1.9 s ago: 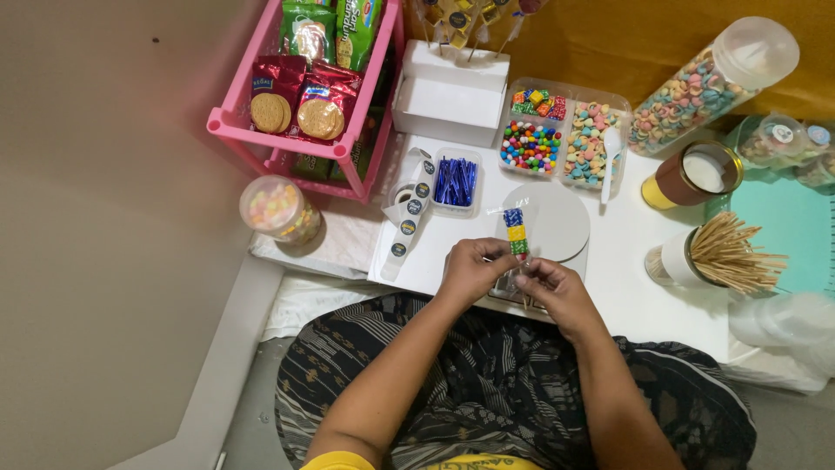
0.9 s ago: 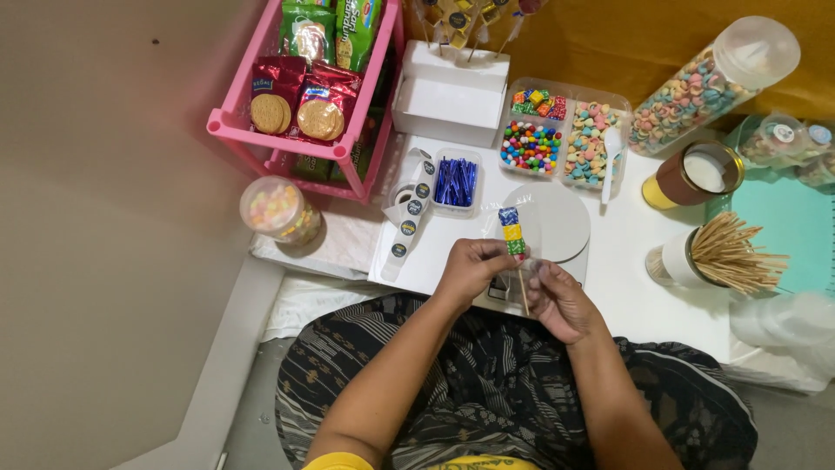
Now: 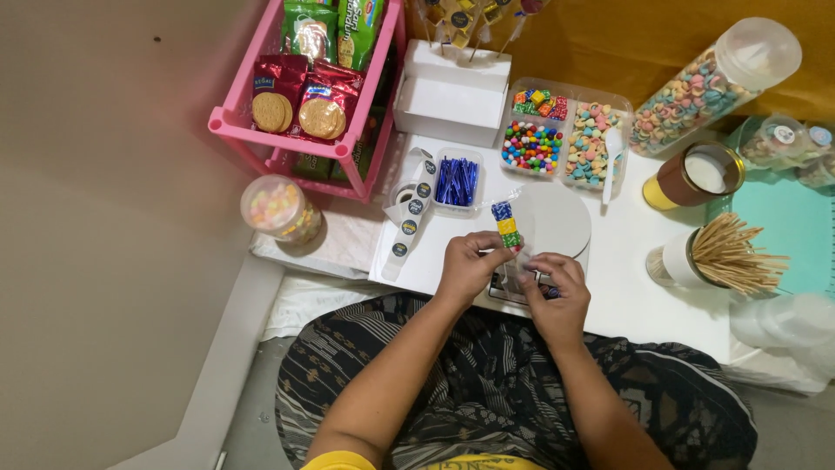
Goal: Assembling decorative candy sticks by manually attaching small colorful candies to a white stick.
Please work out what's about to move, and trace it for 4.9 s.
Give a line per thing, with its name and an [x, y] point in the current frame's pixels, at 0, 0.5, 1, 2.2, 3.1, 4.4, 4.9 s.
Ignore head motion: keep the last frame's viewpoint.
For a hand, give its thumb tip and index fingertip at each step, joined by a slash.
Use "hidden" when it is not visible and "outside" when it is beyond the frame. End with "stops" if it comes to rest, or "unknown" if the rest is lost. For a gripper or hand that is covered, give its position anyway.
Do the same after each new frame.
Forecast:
left hand: [512, 252]/[508, 250] [513, 256]/[511, 256] stops
right hand: [516, 274]/[526, 267] [539, 262]/[529, 250] [543, 263]/[533, 266] [524, 272]/[523, 272] [510, 278]/[527, 252] [522, 273]/[515, 268] [515, 268]/[523, 268]

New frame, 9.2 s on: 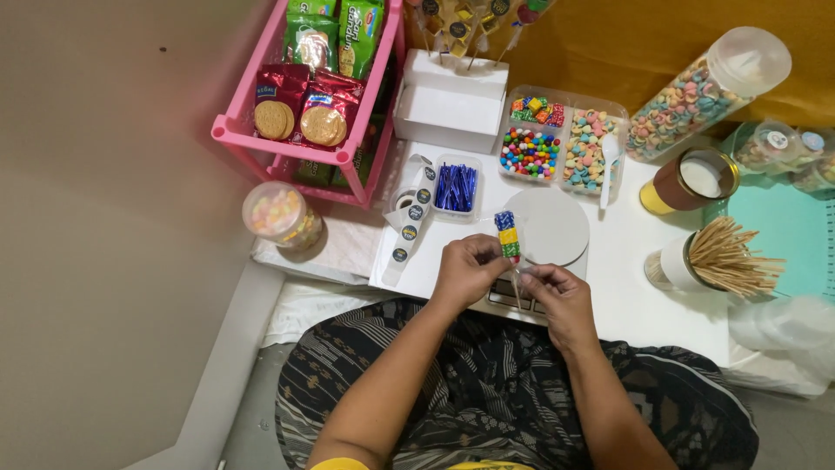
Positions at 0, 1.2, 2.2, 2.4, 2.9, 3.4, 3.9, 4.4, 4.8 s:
dice candy skewer in clear wrapper: [510, 244] [511, 244] [516, 248] [514, 248] [512, 244] [532, 236] [525, 243] [512, 230] [512, 227]
left hand: [510, 263]/[501, 265] [506, 260]/[503, 262] [507, 267]/[508, 263] [507, 267]/[505, 264] [511, 261]/[506, 261] [525, 270]/[519, 260] [522, 269]/[522, 263] [506, 257]/[508, 255] [506, 256]/[508, 256]
right hand: [519, 278]/[525, 272] [516, 270]/[520, 261] [506, 281]/[519, 263] [510, 286]/[513, 281] [518, 274]/[515, 266] [529, 270]/[515, 271] [519, 275]/[514, 267] [506, 284]/[514, 263] [502, 290]/[503, 279]

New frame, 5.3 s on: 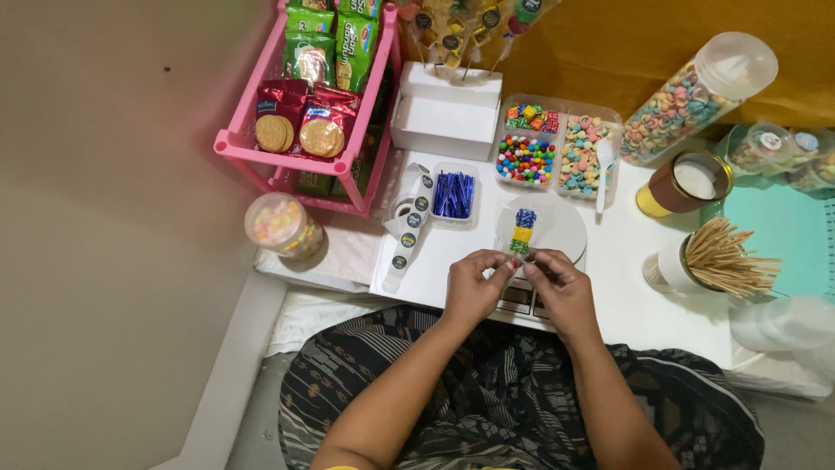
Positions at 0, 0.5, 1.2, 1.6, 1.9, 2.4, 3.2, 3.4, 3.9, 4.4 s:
dice candy skewer in clear wrapper: [521, 240] [537, 251] [547, 250] [542, 258] [542, 261] [557, 248] [545, 250] [537, 244] [533, 235] [534, 233]
left hand: [511, 267]/[513, 267] [522, 275]/[523, 276] [525, 278]/[525, 269] [520, 280]/[522, 276] [520, 280]/[522, 275] [532, 286]/[523, 271] [519, 266]/[517, 268] [516, 262]/[507, 260] [510, 255]/[509, 251] [514, 261]/[511, 257]
right hand: [524, 267]/[525, 256] [524, 265]/[525, 263] [530, 266]/[535, 258] [525, 279]/[529, 266] [527, 282]/[531, 270] [537, 266]/[541, 256] [526, 267]/[532, 258] [520, 262]/[525, 255] [518, 252]/[525, 252] [518, 248]/[524, 247]

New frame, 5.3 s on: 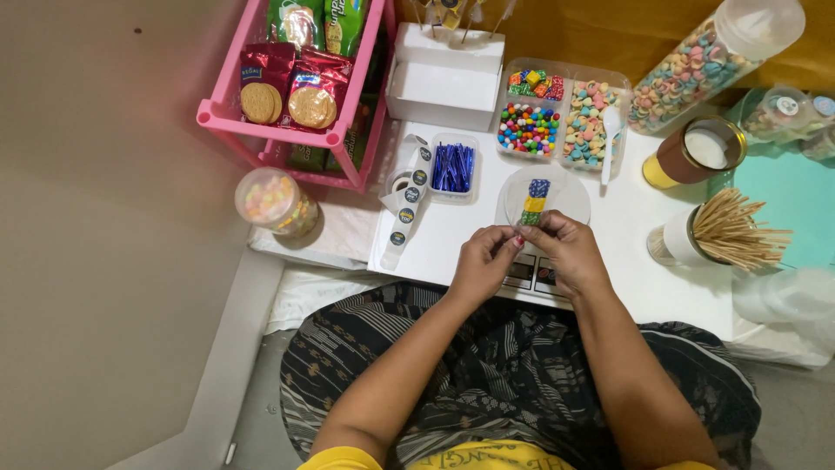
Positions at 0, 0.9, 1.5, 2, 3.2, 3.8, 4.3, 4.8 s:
dice candy skewer in clear wrapper: [532, 211] [523, 204] [518, 201] [524, 202] [537, 192] [525, 200] [530, 216] [529, 214]
left hand: [518, 241]/[520, 239] [512, 235]/[514, 235] [511, 232]/[512, 231] [511, 235]/[513, 238] [493, 220]/[528, 242] [517, 237]/[513, 229] [518, 245]/[514, 245] [519, 247]/[517, 243]
right hand: [517, 228]/[526, 232] [508, 226]/[515, 220] [514, 215]/[519, 211] [511, 226]/[515, 219] [516, 215]/[523, 215] [510, 224]/[521, 225] stops

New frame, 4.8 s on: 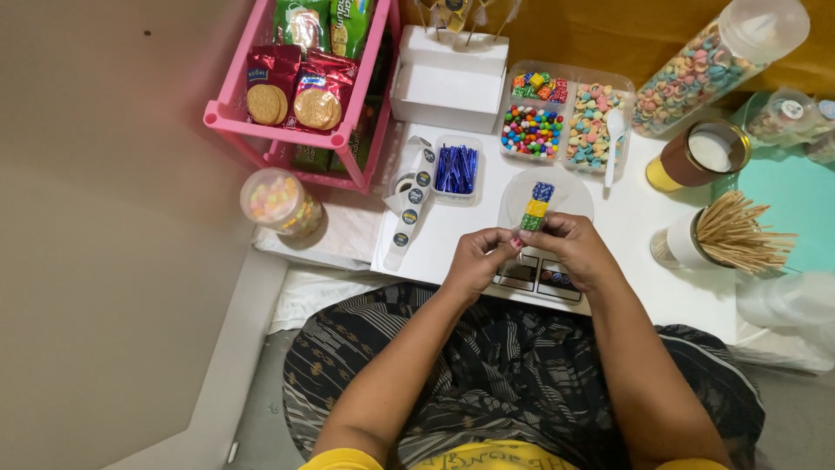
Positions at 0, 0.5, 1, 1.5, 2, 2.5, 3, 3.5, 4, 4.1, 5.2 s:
right hand: [521, 239]/[525, 231] [515, 231]/[525, 231] [548, 197]/[551, 170] [554, 188]/[558, 183] [533, 197]/[540, 181] [532, 201]/[540, 187] [514, 219]/[531, 188] [527, 211]/[539, 197] [513, 237]/[526, 221] [516, 235]/[528, 228] [515, 235]/[529, 230]

